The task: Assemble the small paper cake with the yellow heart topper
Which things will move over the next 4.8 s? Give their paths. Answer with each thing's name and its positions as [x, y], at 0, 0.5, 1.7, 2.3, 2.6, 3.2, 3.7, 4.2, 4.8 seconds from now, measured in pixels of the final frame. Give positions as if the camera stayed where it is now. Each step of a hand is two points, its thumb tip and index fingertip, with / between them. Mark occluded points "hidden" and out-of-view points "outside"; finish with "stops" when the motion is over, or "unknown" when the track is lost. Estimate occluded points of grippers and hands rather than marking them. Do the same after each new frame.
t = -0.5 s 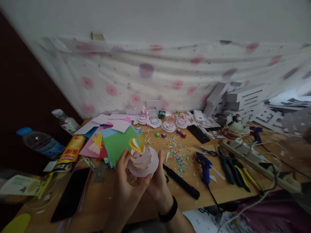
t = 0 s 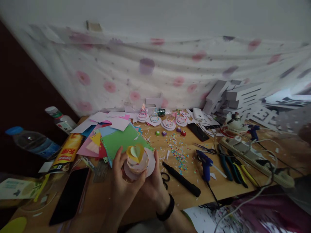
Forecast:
small paper cake with yellow heart topper: [138, 162] [138, 162] [144, 155] [140, 159] [147, 153] [148, 155] [149, 154] [143, 160] [151, 151]
left hand: [145, 167]/[122, 147] [145, 166]/[127, 147] [89, 168]/[68, 159] [144, 167]/[126, 147] [91, 160]/[69, 151] [97, 164]/[86, 152] [76, 166]/[82, 162] [144, 167]/[135, 152] [148, 159]/[139, 146]
right hand: [153, 147]/[137, 149] [152, 147]/[137, 150] [156, 146]/[139, 149] [153, 148]/[138, 149] [159, 146]/[144, 147] [160, 146]/[144, 148] [161, 147]/[144, 149] [153, 150]/[141, 149] [170, 148]/[152, 149]

